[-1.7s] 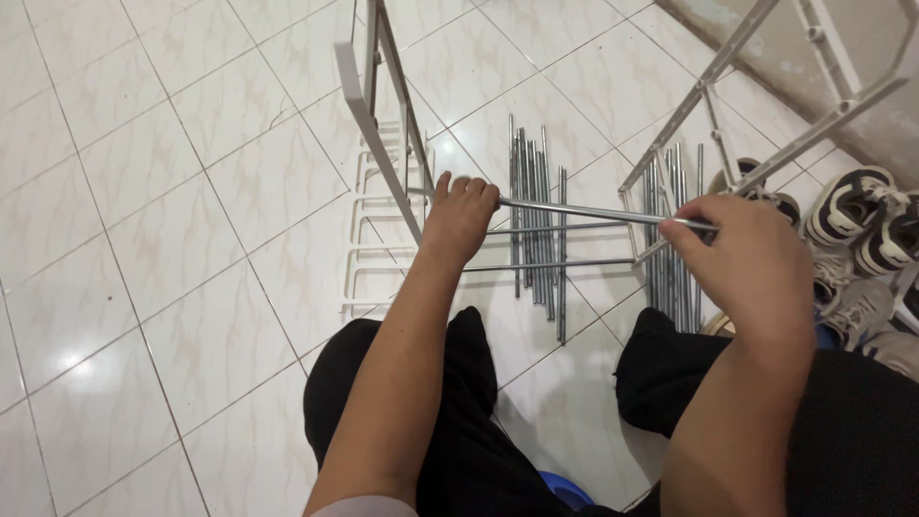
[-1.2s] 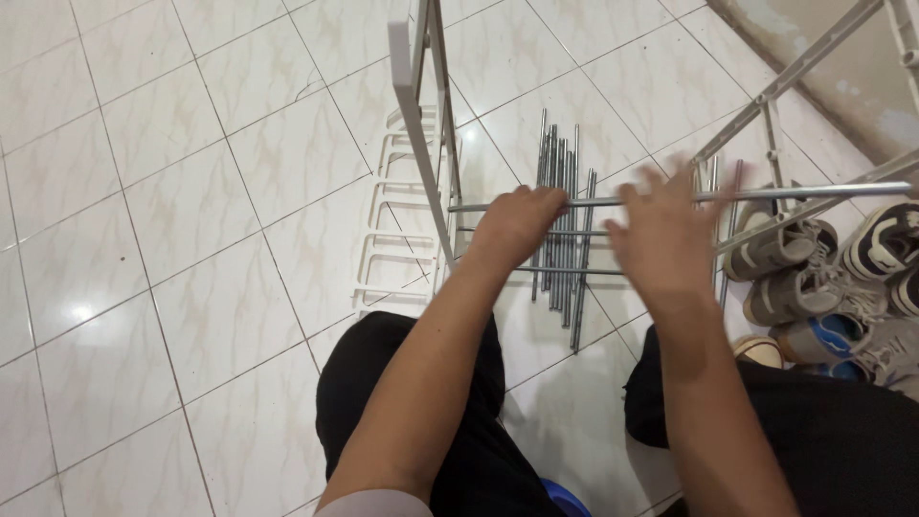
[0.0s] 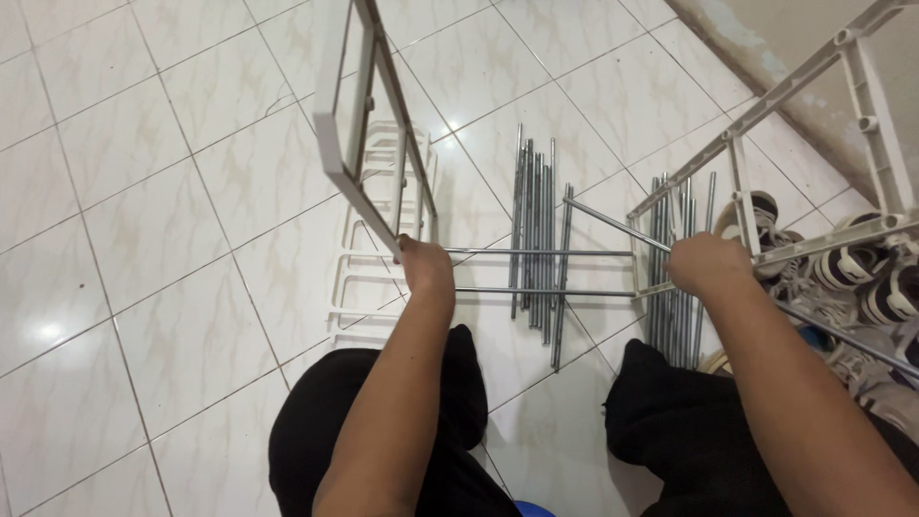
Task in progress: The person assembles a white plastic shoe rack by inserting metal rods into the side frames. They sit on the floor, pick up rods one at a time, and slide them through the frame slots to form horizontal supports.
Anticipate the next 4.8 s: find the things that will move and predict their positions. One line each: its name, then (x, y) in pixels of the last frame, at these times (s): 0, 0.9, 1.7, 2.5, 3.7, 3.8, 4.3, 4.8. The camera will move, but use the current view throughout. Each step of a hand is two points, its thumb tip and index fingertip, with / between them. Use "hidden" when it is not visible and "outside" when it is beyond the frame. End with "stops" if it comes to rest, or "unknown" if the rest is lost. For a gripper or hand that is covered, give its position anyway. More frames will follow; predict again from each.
partly assembled white shoe rack: (534, 253) (533, 282) (525, 284) (519, 261) (580, 316) (589, 316) (560, 293) (571, 307)
silver metal rod: (725, 277) (755, 307) (586, 281) (564, 293) (644, 324) (651, 323) (633, 302) (627, 303)
left hand: (426, 276)/(419, 271) (431, 313)/(426, 302) (441, 258)/(430, 240) (421, 203)/(415, 210) (436, 203)/(374, 169) (432, 214)/(362, 176) (455, 214)/(394, 217) (430, 208)/(431, 214)
right hand: (670, 266)/(687, 264) (702, 302)/(704, 295) (536, 274)/(547, 274) (529, 283)/(532, 277) (585, 312)/(604, 325) (594, 311)/(612, 323) (573, 297)/(589, 303) (573, 300)/(592, 316)

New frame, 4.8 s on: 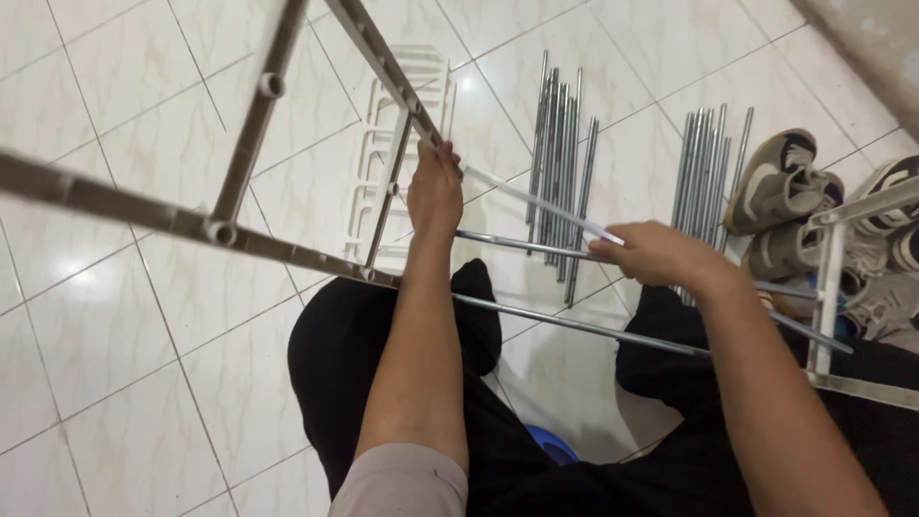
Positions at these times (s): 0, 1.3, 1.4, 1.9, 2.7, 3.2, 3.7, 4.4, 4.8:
partly assembled white shoe rack: (589, 257) (636, 235) (638, 233) (644, 230) (633, 232) (634, 240) (638, 247) (639, 239) (642, 235)
silver metal rod: (649, 254) (727, 174) (728, 165) (717, 160) (711, 165) (712, 178) (713, 191) (717, 178) (724, 166)
left hand: (443, 144)/(445, 152) (463, 122)/(470, 119) (466, 122)/(471, 120) (468, 128)/(472, 116) (471, 130)/(476, 124) (473, 132)/(475, 117) (472, 133)/(480, 117) (481, 128)/(488, 117) (480, 132)/(486, 132)
right hand: (591, 248)/(611, 267) (670, 181)/(673, 149) (679, 172)/(650, 142) (633, 161)/(597, 134) (612, 158)/(590, 141) (586, 159)/(588, 146) (577, 157)/(574, 165) (557, 146)/(580, 160) (550, 154)/(573, 147)

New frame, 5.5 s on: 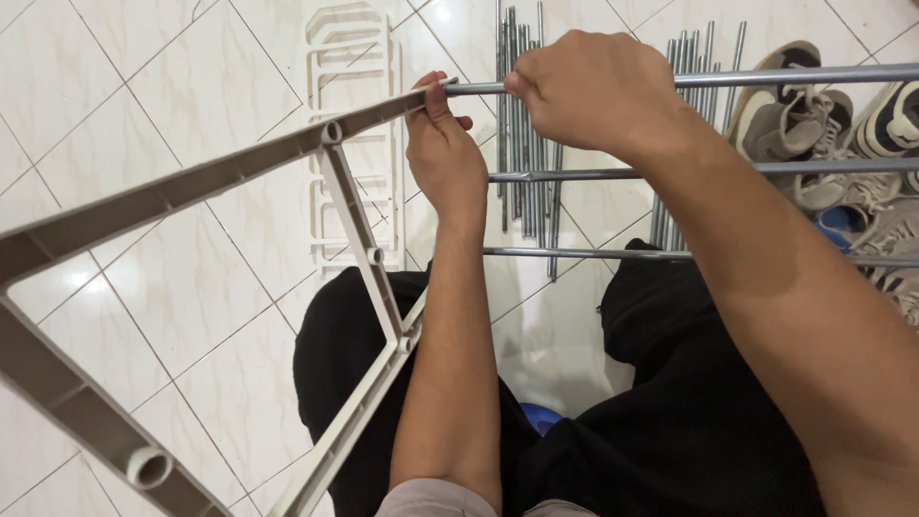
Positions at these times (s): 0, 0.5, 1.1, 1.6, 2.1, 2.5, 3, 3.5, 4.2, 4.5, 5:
partly assembled white shoe rack: (625, 174) (636, 172) (639, 176) (644, 175) (646, 176) (651, 178) (651, 178) (641, 169) (655, 170) (655, 170) (664, 168)
silver metal rod: (696, 80) (721, 84) (721, 73) (728, 77) (728, 80) (733, 90) (734, 91) (721, 57) (752, 57) stops
left hand: (431, 84)/(442, 77) (431, 80)/(441, 77) (434, 81)/(444, 76) (435, 82)/(446, 78) (443, 79)/(452, 75) (447, 79)/(456, 65) (448, 75)/(456, 59) (436, 79)/(448, 71) (443, 80)/(451, 78) (442, 80)/(450, 78) (462, 98)/(459, 77)
right hand: (514, 80)/(536, 96) (548, 98)/(569, 80) (554, 81)/(582, 89) (549, 96)/(588, 91) (551, 104)/(595, 90) (556, 90)/(602, 96) (550, 103)/(583, 75) (544, 86)/(589, 80) (541, 96)/(582, 80) (544, 92)/(591, 84) (549, 84)/(592, 83)

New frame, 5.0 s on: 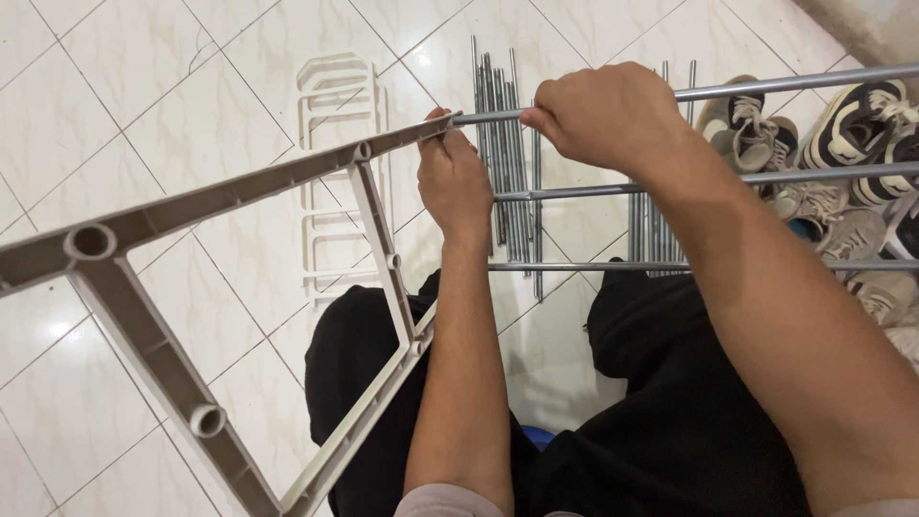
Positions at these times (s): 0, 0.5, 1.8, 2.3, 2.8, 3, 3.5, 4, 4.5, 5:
partly assembled white shoe rack: (629, 188) (625, 189) (625, 185) (632, 204) (640, 198) (646, 196) (631, 194) (627, 188) (644, 171) (648, 197)
silver metal rod: (696, 93) (696, 94) (695, 105) (715, 137) (699, 108) (723, 103) (689, 103) (676, 99) (669, 70) (659, 109)
left hand: (450, 131)/(446, 115) (439, 112)/(447, 112) (441, 104)/(447, 91) (440, 104)/(444, 99) (429, 103)/(430, 102) (424, 104)/(429, 103) (420, 109)/(423, 108) (420, 104)/(422, 104) (416, 116)/(397, 108) (497, 174)/(436, 176)
right hand: (525, 118)/(562, 117) (525, 117)/(555, 117) (522, 112)/(549, 114) (573, 139)/(596, 106) (678, 120)/(702, 114) (667, 124)/(694, 94) (754, 169)/(807, 179) (818, 121)/(864, 127) outside outside/(918, 56)

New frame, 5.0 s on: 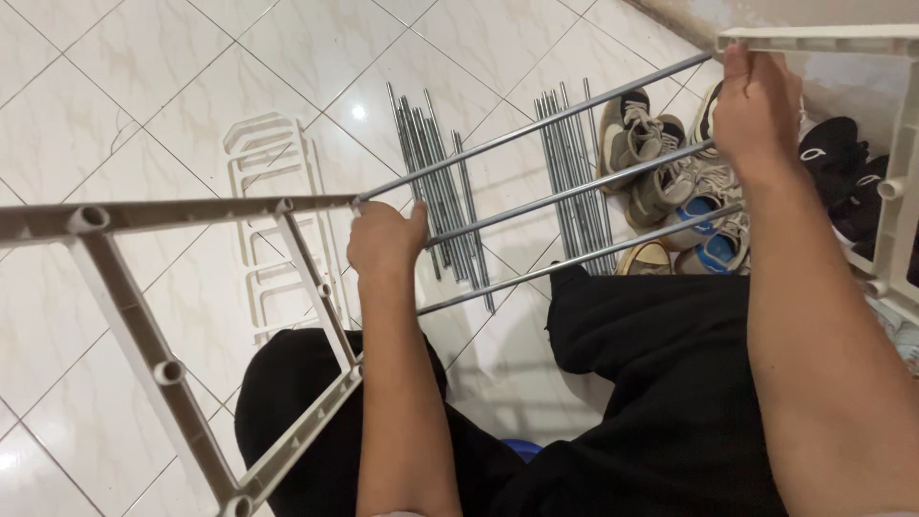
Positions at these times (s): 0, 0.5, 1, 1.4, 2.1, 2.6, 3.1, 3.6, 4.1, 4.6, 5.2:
partly assembled white shoe rack: (553, 200) (556, 228) (560, 272) (543, 271) (517, 276) (500, 263) (506, 263) (507, 269) (507, 272) (505, 278) (513, 287)
silver metal rod: (543, 124) (528, 169) (522, 214) (500, 221) (477, 237) (454, 220) (460, 228) (462, 234) (464, 235) (465, 240) (474, 247)
left hand: (419, 202)/(366, 214) (543, 175)/(515, 129) (545, 199)/(533, 212) (526, 204)/(507, 217) (503, 214)/(488, 229) (571, 127)/(563, 96) (580, 124)/(572, 130) (574, 120)/(566, 149) (561, 126)/(562, 150) (558, 137)/(555, 166) (561, 147)/(562, 171)
right hand: (734, 43)/(731, 51) (695, 75)/(693, 80) (662, 117)/(664, 124) (647, 122)/(652, 108) (604, 121)/(603, 107) (586, 125)/(576, 98) (584, 115)/(572, 100) (578, 114)/(567, 107) (573, 121)/(561, 114) (564, 130)/(550, 130) (566, 144)/(560, 134)

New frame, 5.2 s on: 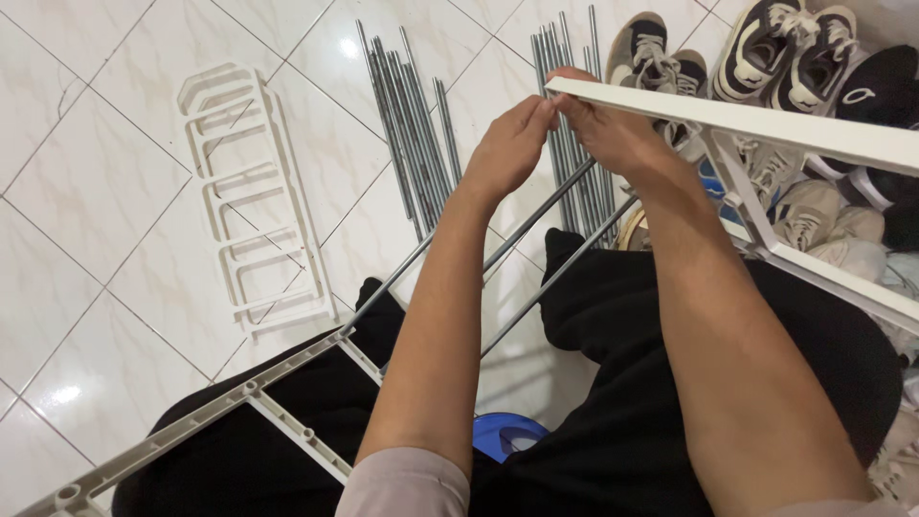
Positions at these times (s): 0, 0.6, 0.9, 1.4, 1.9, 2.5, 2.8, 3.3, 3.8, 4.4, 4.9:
partly assembled white shoe rack: (495, 258) (495, 259) (491, 258) (491, 260) (489, 267) (482, 263) (480, 261) (478, 256) (472, 247) (469, 252) (471, 269)
silver metal rod: (452, 215) (451, 215) (450, 214) (449, 216) (447, 226) (443, 220) (440, 221) (436, 223) (433, 226) (434, 226) (438, 238)
left hand: (550, 99)/(552, 127) (547, 111)/(549, 103) (551, 91)/(549, 133) (551, 98)/(549, 129) (548, 110)/(548, 135) (546, 108)/(554, 128) (540, 101)/(547, 129) (511, 133)/(508, 134) (502, 133)/(492, 148) (505, 148)/(495, 157) (482, 171)/(476, 205)
right hand: (556, 94)/(550, 82) (559, 100)/(550, 76) (560, 101)/(553, 78) (557, 100)/(548, 81) (554, 115)/(549, 93) (556, 104)/(548, 78) (549, 105)/(543, 80) (527, 115)/(524, 104) (511, 130)/(510, 129) (506, 141)/(509, 137) (516, 153)/(520, 145)

